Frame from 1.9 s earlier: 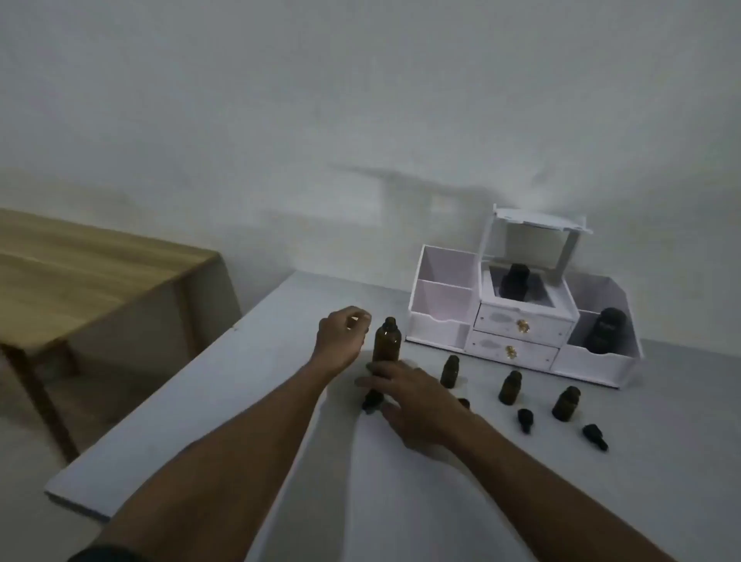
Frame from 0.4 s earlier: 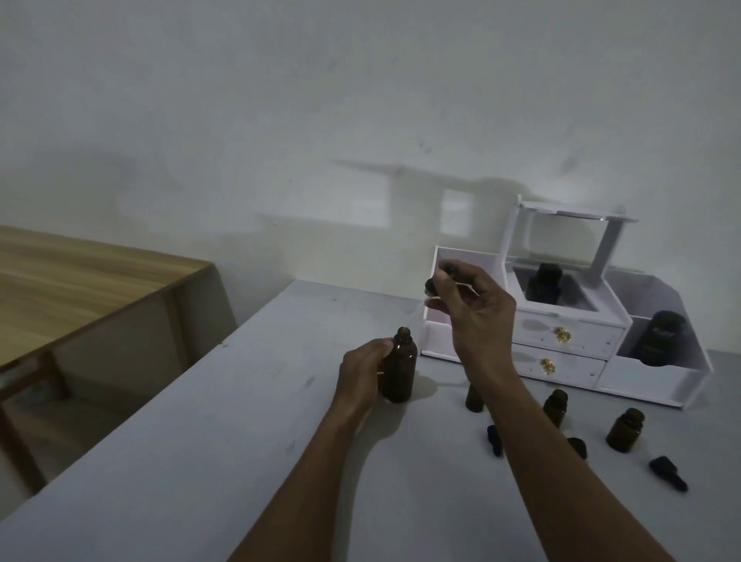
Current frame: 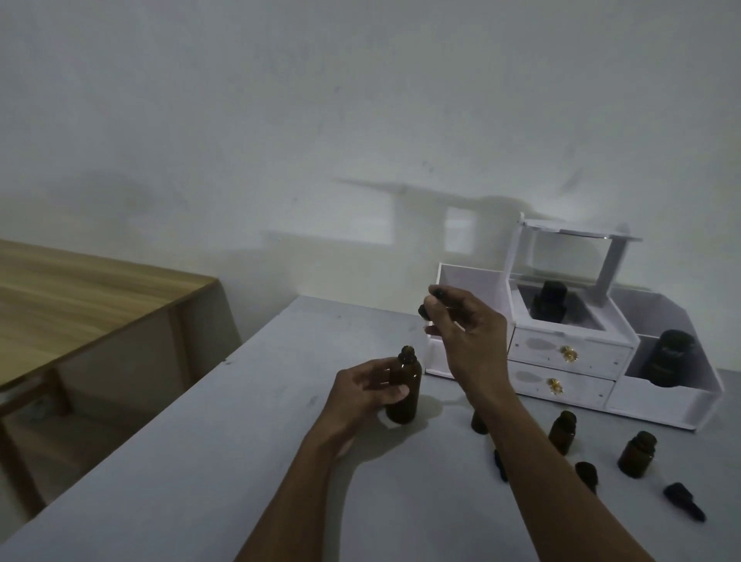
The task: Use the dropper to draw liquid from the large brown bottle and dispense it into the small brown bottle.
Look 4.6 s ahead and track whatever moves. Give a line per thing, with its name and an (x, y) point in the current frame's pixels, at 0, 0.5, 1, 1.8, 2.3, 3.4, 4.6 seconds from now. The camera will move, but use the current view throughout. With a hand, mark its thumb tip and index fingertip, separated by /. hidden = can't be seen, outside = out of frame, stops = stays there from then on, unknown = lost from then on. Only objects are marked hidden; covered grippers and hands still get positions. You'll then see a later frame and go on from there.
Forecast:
large black-capped glass dropper: (427, 309) (409, 349) (409, 351) (470, 285) (533, 318) (514, 342) (531, 297)
left hand: (408, 388)/(401, 360) (412, 384)/(403, 356) (412, 383)/(402, 359) (403, 365)/(384, 333) (507, 421)/(474, 381) (494, 417)/(492, 393) (432, 341)/(427, 326)
right hand: (430, 300)/(431, 287) (408, 334)/(409, 327) (409, 334)/(408, 336) (472, 271)/(474, 262) (534, 302)/(532, 301) (510, 323)/(510, 324) (534, 279)/(539, 274)

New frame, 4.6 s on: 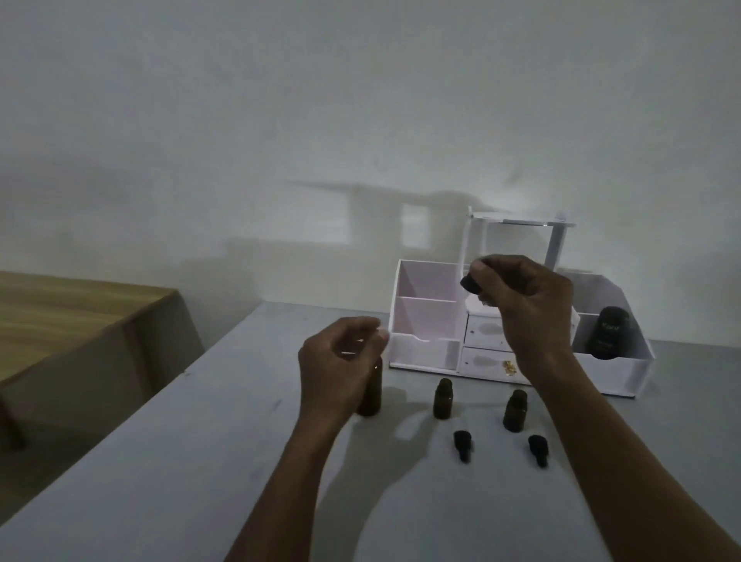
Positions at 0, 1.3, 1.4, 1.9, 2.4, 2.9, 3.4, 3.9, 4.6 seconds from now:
large black-capped glass dropper: (471, 283) (366, 346) (366, 346) (365, 346) (384, 283) (479, 289) (472, 313) (464, 325) (460, 330)
left hand: (385, 333)/(379, 319) (367, 389)/(359, 359) (366, 389)/(360, 359) (366, 392)/(360, 360) (365, 394)/(359, 359) (422, 359)/(413, 339) (450, 400)/(430, 366) (451, 402)/(445, 379) (451, 403)/(444, 381)
right hand: (474, 266)/(476, 261) (360, 329)/(360, 327) (362, 329)/(362, 329) (364, 326)/(363, 330) (383, 266)/(383, 263) (483, 272)/(482, 267) (471, 296)/(472, 294) (462, 305)/(463, 305) (457, 312)/(458, 316)

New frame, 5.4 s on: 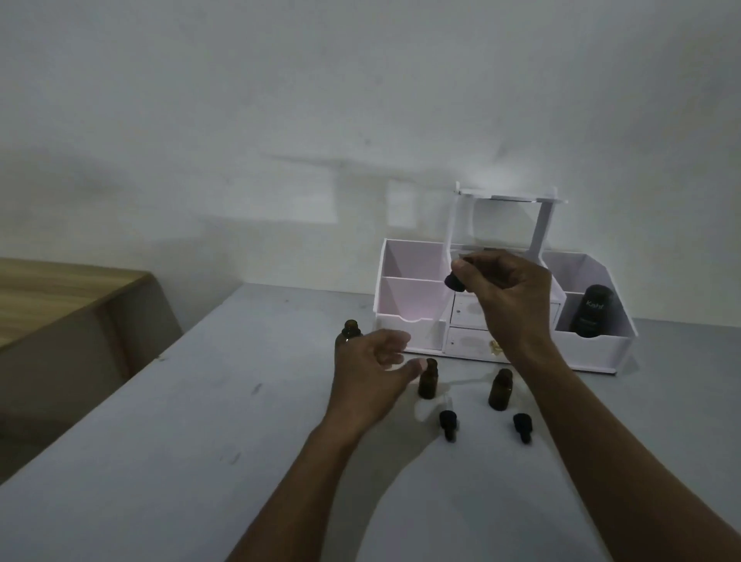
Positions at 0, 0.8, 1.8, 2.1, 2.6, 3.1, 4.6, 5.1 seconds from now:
large black-capped glass dropper: (455, 282) (375, 268) (349, 326) (349, 327) (349, 295) (429, 230) (449, 309) (444, 314)
left hand: (425, 357)/(408, 330) (355, 376)/(347, 340) (358, 368)/(347, 341) (357, 367)/(346, 340) (356, 370)/(345, 341) (360, 314)/(343, 296) (436, 383)/(430, 359) (436, 382)/(428, 359)
right hand: (457, 261)/(457, 257) (380, 250)/(381, 244) (347, 307)/(347, 308) (346, 306)/(347, 307) (347, 276)/(348, 275) (434, 207)/(434, 205) (444, 286)/(445, 291) (440, 295)/(442, 300)

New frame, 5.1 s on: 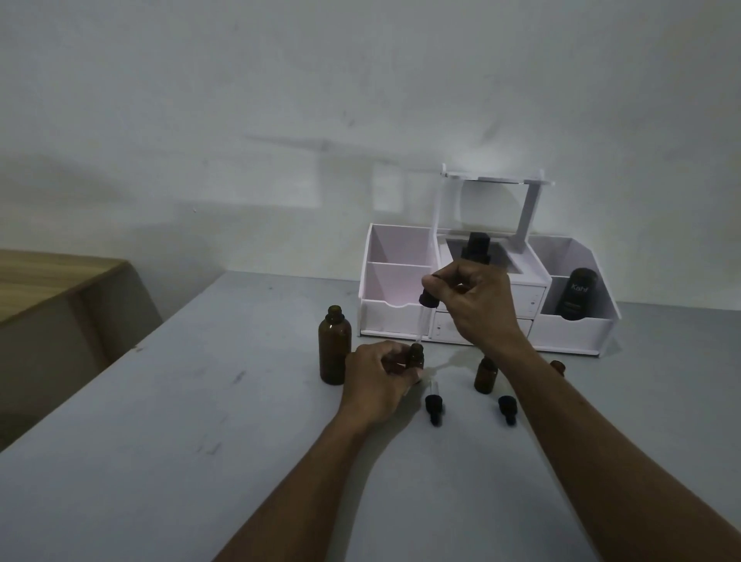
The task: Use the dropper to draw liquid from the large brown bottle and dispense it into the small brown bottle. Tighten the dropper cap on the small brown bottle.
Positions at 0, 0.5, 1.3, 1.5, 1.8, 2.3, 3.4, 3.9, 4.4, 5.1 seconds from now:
large black-capped glass dropper: (430, 298) (430, 292) (439, 260) (427, 237) (378, 231) (347, 263) (335, 308) stops
small black dropper cap: (434, 407) (434, 407) (434, 407) (434, 407) (434, 407) (434, 407) (437, 411) (436, 314) (419, 337) (417, 344)
left hand: (422, 367)/(414, 344) (421, 366)/(415, 345) (404, 337)/(392, 316) (332, 307)/(323, 289) (339, 353)/(328, 316) (342, 353)/(331, 318) (397, 333)/(392, 321) (428, 364)/(406, 330) (425, 365)/(418, 342) (423, 367)/(420, 346)
right hand: (426, 278)/(428, 284) (425, 269)/(425, 271) (441, 237)/(441, 233) (433, 218)/(433, 211) (386, 212)/(387, 202) (347, 245)/(347, 239) (446, 414)/(419, 401) (437, 309)/(434, 300) (420, 328)/(419, 321) (410, 345)/(407, 323)

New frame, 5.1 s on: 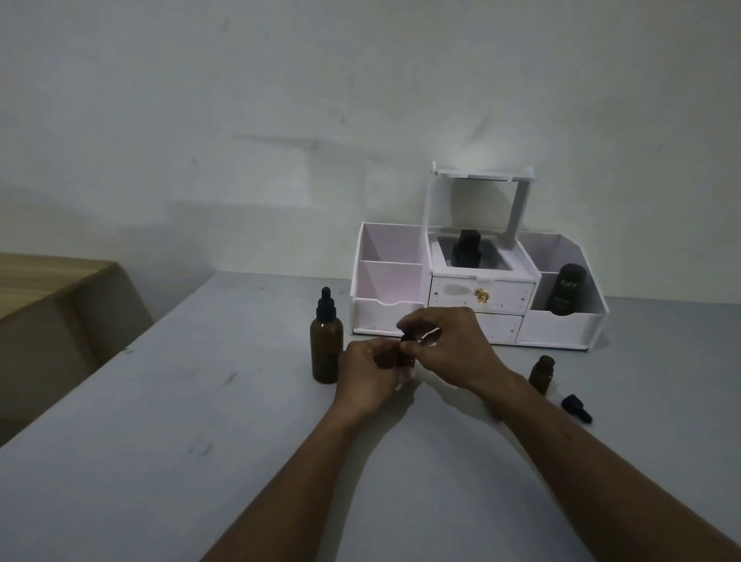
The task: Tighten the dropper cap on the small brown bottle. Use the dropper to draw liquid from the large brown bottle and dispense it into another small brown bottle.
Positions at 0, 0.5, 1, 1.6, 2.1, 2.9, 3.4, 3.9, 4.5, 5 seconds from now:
left hand: (415, 364)/(412, 344) (413, 365)/(411, 343) (413, 365)/(413, 344) (411, 363)/(409, 342) (414, 365)/(413, 343) (413, 364)/(410, 342) (333, 388)/(323, 380) (330, 365)/(320, 331) stops
right hand: (401, 343)/(399, 321) (400, 341)/(401, 322) (391, 341)/(402, 321) (399, 341)/(402, 322) (391, 338)/(402, 316) (398, 343)/(399, 325) (373, 296)/(379, 278) (321, 298)/(324, 286) (321, 291)/(323, 292) (317, 283)/(320, 282)

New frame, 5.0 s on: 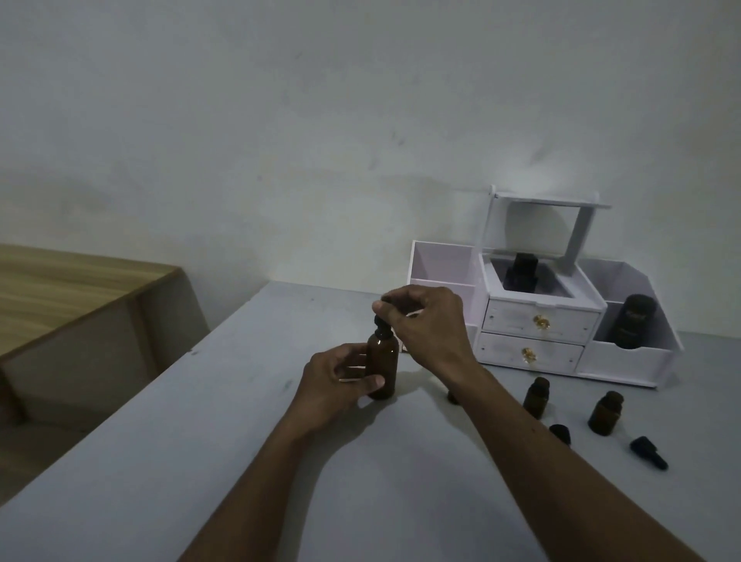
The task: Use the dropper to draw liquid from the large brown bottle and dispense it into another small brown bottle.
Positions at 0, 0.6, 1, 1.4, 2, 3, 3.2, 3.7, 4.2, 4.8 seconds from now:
large black-capped glass dropper: (383, 317) (468, 249) (578, 294) (578, 308) (564, 323) (574, 311) (563, 305) (446, 261) (403, 282) (383, 329)
left hand: (385, 378)/(375, 346) (382, 337)/(372, 319) (544, 405)/(527, 378) (555, 408)/(524, 363) (551, 404)/(543, 378) (547, 412)/(526, 373) (511, 438)/(507, 410) (356, 383)/(345, 357) (387, 376)/(376, 341) (387, 368)/(374, 338)
right hand: (378, 301)/(381, 299) (472, 226)/(471, 224) (584, 272)/(582, 268) (582, 284)/(579, 284) (563, 299)/(567, 301) (574, 285)/(579, 287) (566, 279)/(567, 275) (452, 245)/(455, 238) (403, 263)/(404, 257) (378, 308)/(380, 311)

